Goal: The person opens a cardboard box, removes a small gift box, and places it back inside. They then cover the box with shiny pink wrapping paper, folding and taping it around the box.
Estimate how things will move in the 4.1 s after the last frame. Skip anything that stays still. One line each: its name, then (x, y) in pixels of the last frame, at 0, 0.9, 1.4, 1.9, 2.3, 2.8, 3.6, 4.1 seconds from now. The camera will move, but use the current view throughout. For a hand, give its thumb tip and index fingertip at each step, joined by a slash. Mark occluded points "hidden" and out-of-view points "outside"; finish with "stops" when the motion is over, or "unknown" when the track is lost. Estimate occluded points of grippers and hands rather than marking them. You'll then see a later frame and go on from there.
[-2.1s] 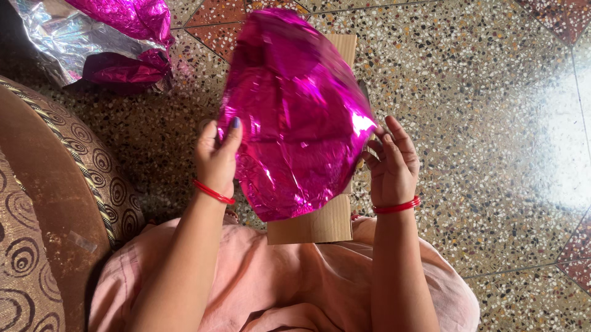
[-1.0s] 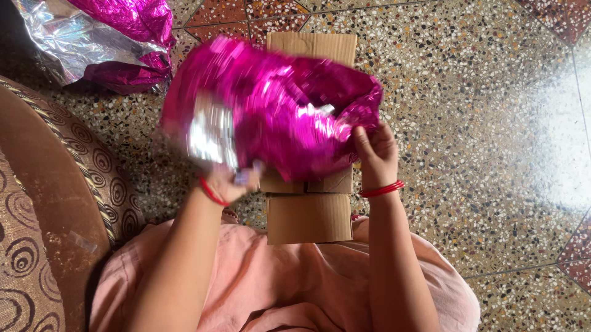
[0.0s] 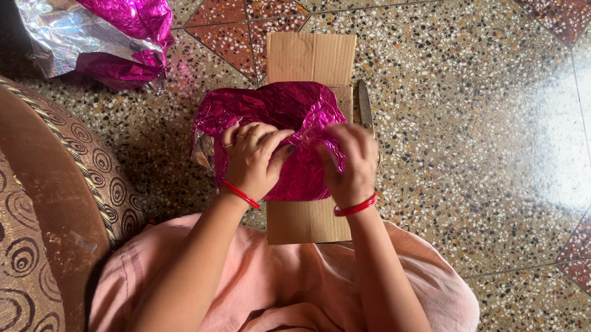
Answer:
pink and silver foil wrapping sheet: (272, 134) (268, 138) (258, 143) (258, 136) (253, 143) (253, 146) (253, 146) (271, 127)
left hand: (289, 147)/(289, 134) (288, 145)/(286, 144) (287, 151)/(296, 133) (284, 138)/(283, 139) (291, 148)/(291, 141) (290, 156)/(292, 142) (281, 156)/(288, 148) (263, 152)/(270, 141)
right hand: (321, 146)/(331, 128) (326, 155)/(316, 142) (309, 158)/(307, 148) (327, 148)/(324, 145) (312, 154)/(318, 146) (310, 150)/(327, 127) (315, 151)/(333, 128) (354, 139)/(372, 121)

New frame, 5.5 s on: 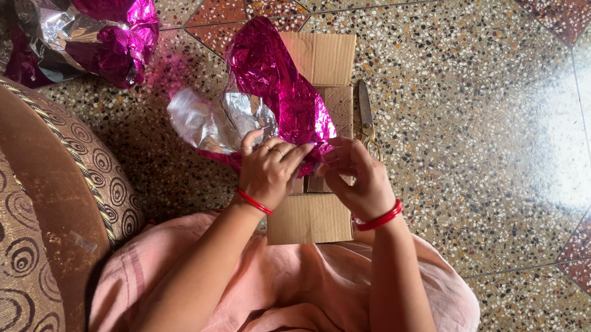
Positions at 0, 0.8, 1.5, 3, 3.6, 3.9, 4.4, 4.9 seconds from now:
pink and silver foil wrapping sheet: (259, 106) (245, 103) stops
left hand: (298, 156)/(310, 142) (285, 144)/(279, 140) (299, 155)/(303, 148) (298, 155)/(299, 153) (298, 153)/(297, 153) (296, 153)/(297, 153) (300, 154)/(301, 152) (302, 156)/(303, 154)
right hand: (328, 174)/(331, 147) (350, 139)/(349, 138) (307, 167)/(310, 155) (315, 161)/(318, 162) (326, 158)/(326, 159) (326, 157)/(325, 160) (310, 158)/(318, 155) (313, 155)/(313, 156)

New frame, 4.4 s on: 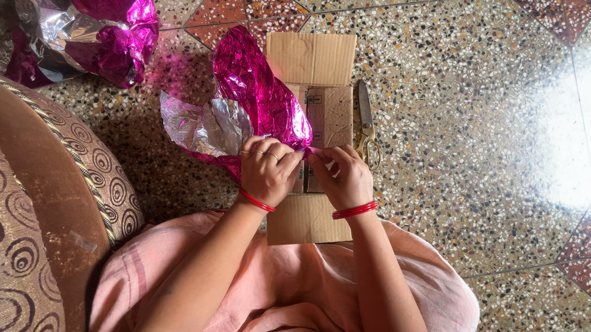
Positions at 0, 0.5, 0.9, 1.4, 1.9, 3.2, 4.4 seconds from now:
pink and silver foil wrapping sheet: (242, 106) (242, 107) (242, 109) (243, 108) (227, 100) (212, 101) (237, 98)
piece of clear tape: (311, 151) (310, 154) (316, 150) (326, 148) (366, 145) hidden (378, 140)
left hand: (300, 154)/(301, 152) (302, 156)/(303, 153) (303, 153)/(304, 151) (300, 151)/(302, 151) (272, 140)/(269, 135) (279, 145)/(266, 120) (276, 145)/(268, 125)
right hand: (311, 158)/(318, 155) (313, 155)/(313, 156) (324, 151)/(324, 157) (340, 148)/(340, 149) (368, 141)/(369, 149) (322, 116)/(319, 102) (382, 143)/(383, 118)

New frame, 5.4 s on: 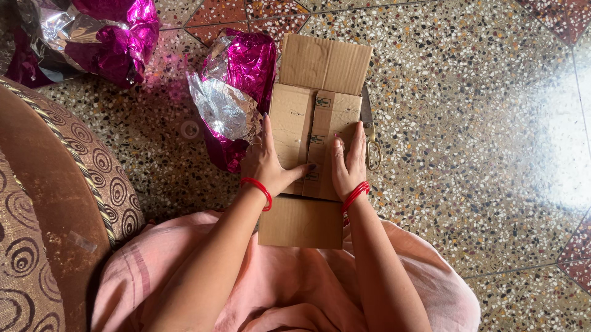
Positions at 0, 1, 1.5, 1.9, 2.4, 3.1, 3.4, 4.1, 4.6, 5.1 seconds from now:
piece of clear tape: (338, 139) hidden hidden (314, 140) (314, 142) (396, 135) (377, 137) (265, 152) (330, 146) (370, 143)
left hand: (308, 168)/(259, 114) (303, 168)/(262, 114) (303, 169)/(262, 114) (297, 159)/(262, 113) (288, 151)/(268, 111) (297, 191)/(267, 126) (306, 182)/(265, 127) (242, 154)/(252, 154) (229, 165)/(235, 123) (255, 216)/(269, 158)
right hand: (337, 143)/(362, 123) (309, 142)/(314, 143) (306, 150)/(310, 142) (321, 149)/(328, 137) (316, 167)/(324, 136) (393, 143)/(394, 142) (378, 146)/(374, 143) (266, 157)/(260, 156) (340, 149)/(342, 149) (365, 152)/(364, 155)

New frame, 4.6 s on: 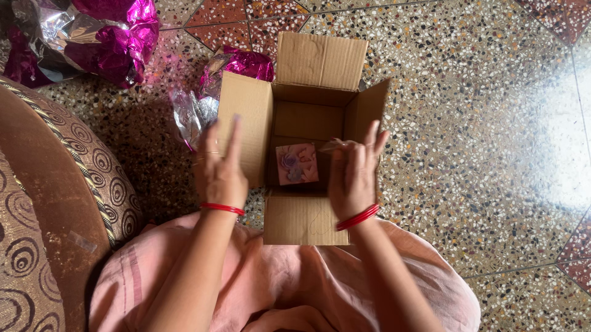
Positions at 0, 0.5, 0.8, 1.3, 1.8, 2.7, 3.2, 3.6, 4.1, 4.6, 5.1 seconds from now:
brown cardboard box: (309, 138) (310, 138) (311, 138) (312, 137) (312, 138) (321, 143) (320, 142) (313, 143) stops
piece of clear tape: (332, 146) (372, 143) (378, 142) (389, 98) (372, 67) (425, 115) (357, 131) (339, 137) (343, 134) (315, 139) (313, 140)
left hand: (232, 164)/(238, 122) (257, 215)/(271, 157) (281, 190)/(273, 153) (280, 171)/(236, 111) (275, 171)/(250, 109) (309, 174)/(294, 131) (297, 161)/(270, 121) (309, 177)/(275, 122) (303, 179)/(281, 126) (306, 185)/(281, 127) (281, 183)/(306, 145)
right hand: (342, 148)/(344, 148) (367, 151)/(366, 154) (377, 147)/(375, 148) (383, 101)/(382, 111) (373, 71)/(368, 67) (422, 114)/(425, 115) (354, 133)/(350, 133) (338, 141)/(341, 134) (339, 139)/(341, 137) (315, 147)/(325, 140) (313, 151)/(328, 137)

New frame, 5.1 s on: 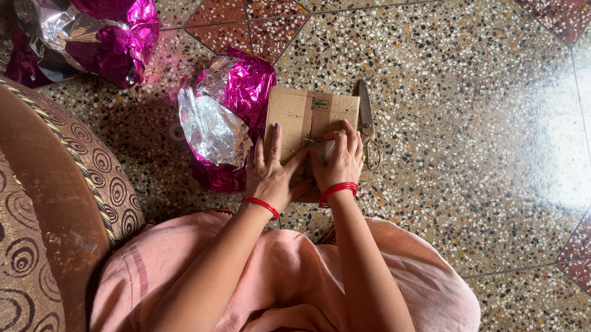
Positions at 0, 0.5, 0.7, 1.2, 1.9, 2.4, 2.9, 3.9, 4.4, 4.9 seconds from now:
pink and silver foil wrapping sheet: (225, 118) (225, 118) (225, 118) (225, 118) (225, 118) (225, 118) (225, 118) (232, 120) (203, 91) (263, 103)
piece of clear tape: (313, 141) (312, 140) (312, 139) (315, 139) (312, 148) (307, 150) (303, 150) (303, 150) (303, 150) hidden
left hand: (281, 184)/(306, 146) (283, 184)/(308, 145) (277, 185)/(309, 145) (274, 177)/(304, 135) (306, 190)/(291, 129) (305, 186)/(308, 148) (274, 147)/(259, 125) (208, 161)/(226, 154) (171, 120)/(162, 116) (311, 202)/(319, 188)
right hand: (313, 152)/(328, 138) (311, 152)/(324, 142) (320, 143)/(330, 129) (324, 146)/(327, 143) (324, 149)/(318, 148) (324, 160)/(309, 153) (354, 150)/(358, 137) (345, 140)/(349, 124) (336, 138)/(340, 116) (324, 160)/(367, 109)

